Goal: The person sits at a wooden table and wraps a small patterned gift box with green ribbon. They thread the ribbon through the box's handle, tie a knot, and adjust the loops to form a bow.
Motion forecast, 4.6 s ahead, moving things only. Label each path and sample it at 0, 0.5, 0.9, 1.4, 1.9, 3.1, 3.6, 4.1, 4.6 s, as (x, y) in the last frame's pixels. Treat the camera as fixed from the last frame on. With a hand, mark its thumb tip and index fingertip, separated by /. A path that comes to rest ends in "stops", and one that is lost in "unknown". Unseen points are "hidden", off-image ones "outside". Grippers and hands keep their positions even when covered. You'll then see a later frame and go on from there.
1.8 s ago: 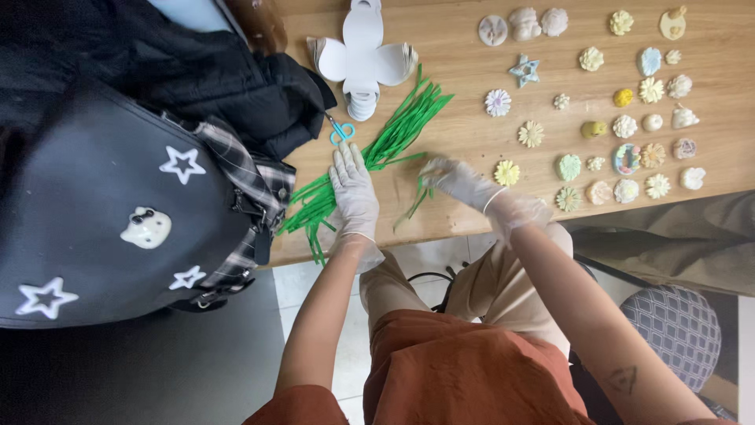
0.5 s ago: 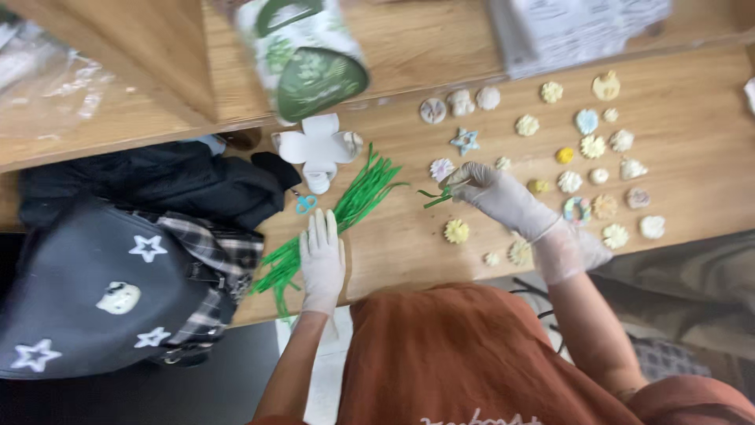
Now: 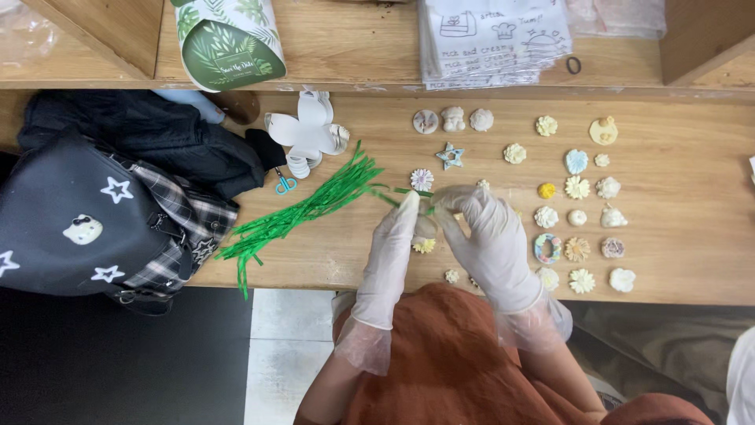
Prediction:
green ribbon strand: (422, 198) (425, 222) (419, 179) (333, 141) (249, 97) outside outside (311, 13) (323, 3)
leaf-patterned gift box: (230, 42) (230, 42) (230, 42) (230, 42) (230, 42) outside outside (238, 1) outside
left hand: (412, 204)/(427, 208) (402, 197)/(421, 188) (446, 189)/(464, 162) (334, 136)/(360, 92) (171, 82)/(163, 16) (266, 46)/outside (291, 15)/outside (293, 58)/outside (260, 21)/outside
right hand: (440, 213)/(447, 206) (465, 248)/(474, 242) (492, 233)/(501, 181) (376, 169)/(377, 189) (313, 120)/(311, 123) (329, 15)/outside outside (328, 30)/(336, 29) (333, 20)/(341, 35)

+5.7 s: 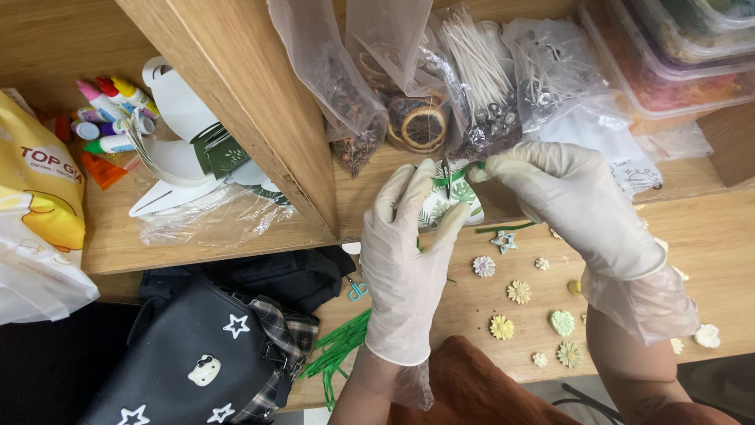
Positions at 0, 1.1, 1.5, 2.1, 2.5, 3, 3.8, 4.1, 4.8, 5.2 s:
green ribbon strand: (462, 174) (461, 174) (493, 170) (507, 173) (504, 157) (508, 160) (532, 127) (539, 123) (536, 101) (525, 136)
leaf-patterned gift box: (448, 198) (473, 206) (473, 206) (473, 206) (473, 206) (481, 215) (469, 223) (474, 227) (493, 207) (492, 205)
left hand: (461, 211)/(426, 166) (389, 114)/(395, 101) (437, 83)/(453, 73) (475, 113)/(491, 69) (499, 120)/(520, 85) (504, 110)/(493, 32) (507, 112)/(497, 93) (524, 122)/(517, 61) (512, 124)/(507, 89) (496, 125)/(503, 108)
right hand: (502, 166)/(492, 174) (579, 167)/(579, 148) (581, 143)/(581, 103) (576, 122)/(592, 103) (599, 104)/(625, 78) (588, 96)/(612, 79) (577, 115)/(604, 88) (567, 134)/(576, 102) (575, 87)/(602, 81) (589, 86)/(617, 75)

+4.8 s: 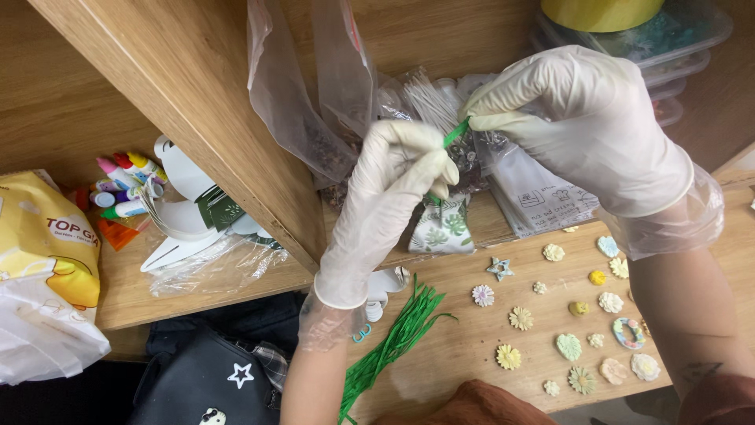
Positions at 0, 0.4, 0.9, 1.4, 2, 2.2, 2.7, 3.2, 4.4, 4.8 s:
green ribbon strand: (452, 137) (453, 165) (435, 156) (440, 160) (428, 148) (418, 153) (412, 135) (416, 134) (436, 157) (430, 189)
leaf-patterned gift box: (441, 226) (443, 225) (444, 232) (434, 228) (428, 226) (425, 233) (422, 223) (443, 233) (434, 217) (436, 220)
left hand: (440, 157)/(431, 132) (433, 160)/(438, 146) (447, 158)/(453, 152) (442, 149)/(454, 144) (429, 144)/(446, 149) (430, 150)/(437, 150) (430, 143)/(439, 139) (442, 150)/(452, 154) (426, 188)/(422, 173) (372, 202)/(375, 204)
right hand: (475, 122)/(492, 115) (482, 120)/(498, 109) (485, 132)/(470, 86) (480, 146)/(496, 149) (437, 211)/(457, 205) (464, 178)/(474, 162) (452, 143)/(477, 150) (443, 190)/(455, 185) (461, 127)/(448, 133) (476, 125)/(468, 133)

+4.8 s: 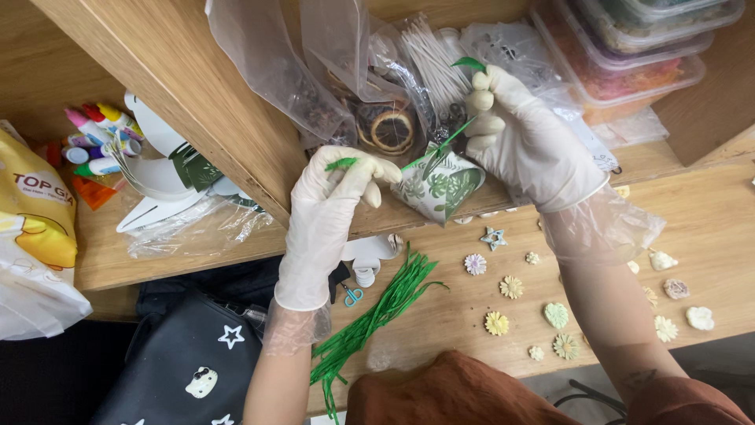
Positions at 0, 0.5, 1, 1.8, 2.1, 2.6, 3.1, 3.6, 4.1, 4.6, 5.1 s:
green ribbon strand: (434, 151) (417, 141) (409, 163) (411, 164) (412, 166) (424, 167) (424, 170) (427, 165) (435, 157) (428, 156) (423, 162)
leaf-patterned gift box: (439, 187) (428, 179) (413, 187) (413, 187) (413, 187) (425, 197) (427, 198) (427, 194) (425, 191) (437, 199) (436, 199)
left hand: (368, 165)/(372, 167) (357, 154)/(355, 155) (373, 204)/(338, 169) (389, 191)/(381, 174) (390, 175)/(391, 172) (407, 168)/(408, 159) (418, 165)/(392, 163) (415, 166)/(421, 160) (422, 165)/(427, 152) (442, 182)/(440, 162) (441, 192)/(435, 157)
right hand: (490, 77)/(480, 86) (472, 73)/(468, 81) (515, 73)/(506, 46) (451, 166)/(449, 148) (453, 155)/(451, 153) (455, 153)/(448, 149) (458, 151)/(450, 145) (460, 153)/(457, 150) (453, 150)/(450, 136) (439, 169)/(427, 149) (432, 178)/(434, 150)

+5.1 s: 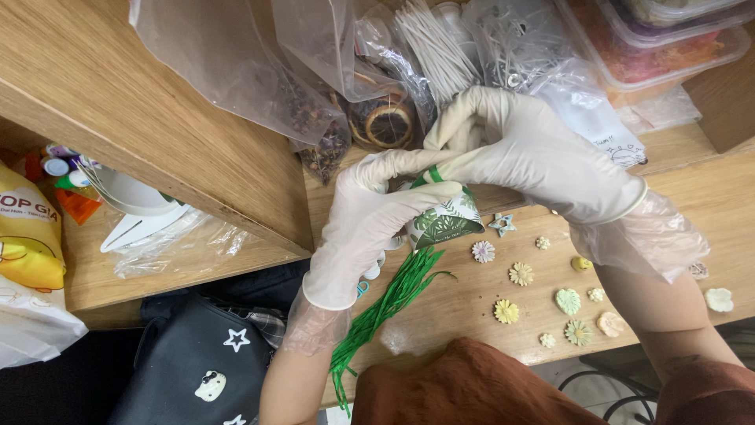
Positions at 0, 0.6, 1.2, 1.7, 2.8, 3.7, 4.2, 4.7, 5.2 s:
green ribbon strand: (432, 176) (443, 179) (432, 169) (426, 169) (427, 159) (433, 162) (453, 158) (446, 171) (424, 160)
leaf-patterned gift box: (446, 216) (448, 215) (441, 213) (440, 216) (443, 201) (443, 209) (437, 207) (448, 203) (430, 202)
left hand: (450, 197)/(444, 157) (454, 192)/(444, 165) (429, 199)/(426, 176) (426, 196)/(424, 178) (412, 163)/(408, 153) (432, 175)/(430, 141) (430, 167)/(429, 145) (433, 175)/(437, 156) (416, 164)/(417, 139)
right hand: (440, 181)/(443, 149) (463, 177)/(441, 149) (453, 167)/(436, 149) (443, 175)/(412, 148) (440, 162)/(472, 155) (453, 175)/(457, 159) (455, 183)/(450, 162) (434, 213)/(460, 128) (425, 191)/(433, 164)

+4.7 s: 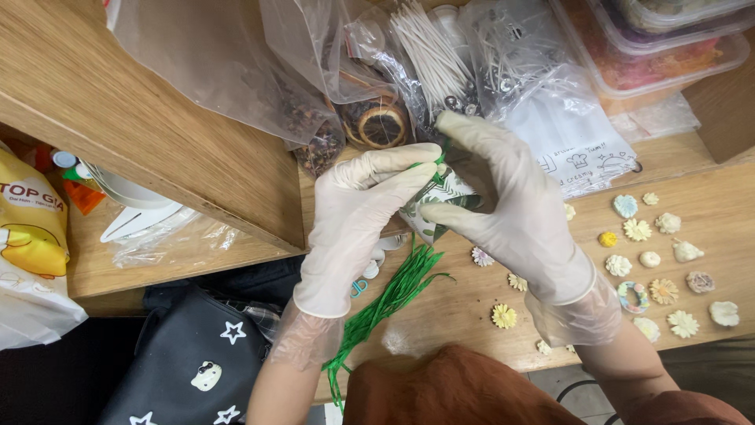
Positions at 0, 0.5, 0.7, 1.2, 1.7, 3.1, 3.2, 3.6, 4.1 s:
green ribbon strand: (438, 169) (415, 158) (413, 158) (417, 151) (423, 147) (420, 154) (421, 157) (415, 166) (408, 164)
leaf-patterned gift box: (439, 202) (422, 201) (422, 200) (421, 196) (424, 199) (419, 194) (419, 195) stops
left hand: (424, 173)/(428, 154) (406, 162)/(407, 136) (403, 159)/(400, 137) (405, 156)/(400, 130) (410, 161)/(404, 139) (392, 167)/(384, 156) (390, 166)/(383, 157) (375, 168)/(374, 138) (343, 229)/(321, 200)
right hand: (424, 212)/(449, 125) (417, 190)/(425, 162) (417, 186)/(428, 162) (419, 174)/(425, 153) (420, 162)/(429, 150) (457, 158)/(464, 159) (459, 163)/(474, 168) (458, 182)/(465, 166) (415, 252)/(446, 148)

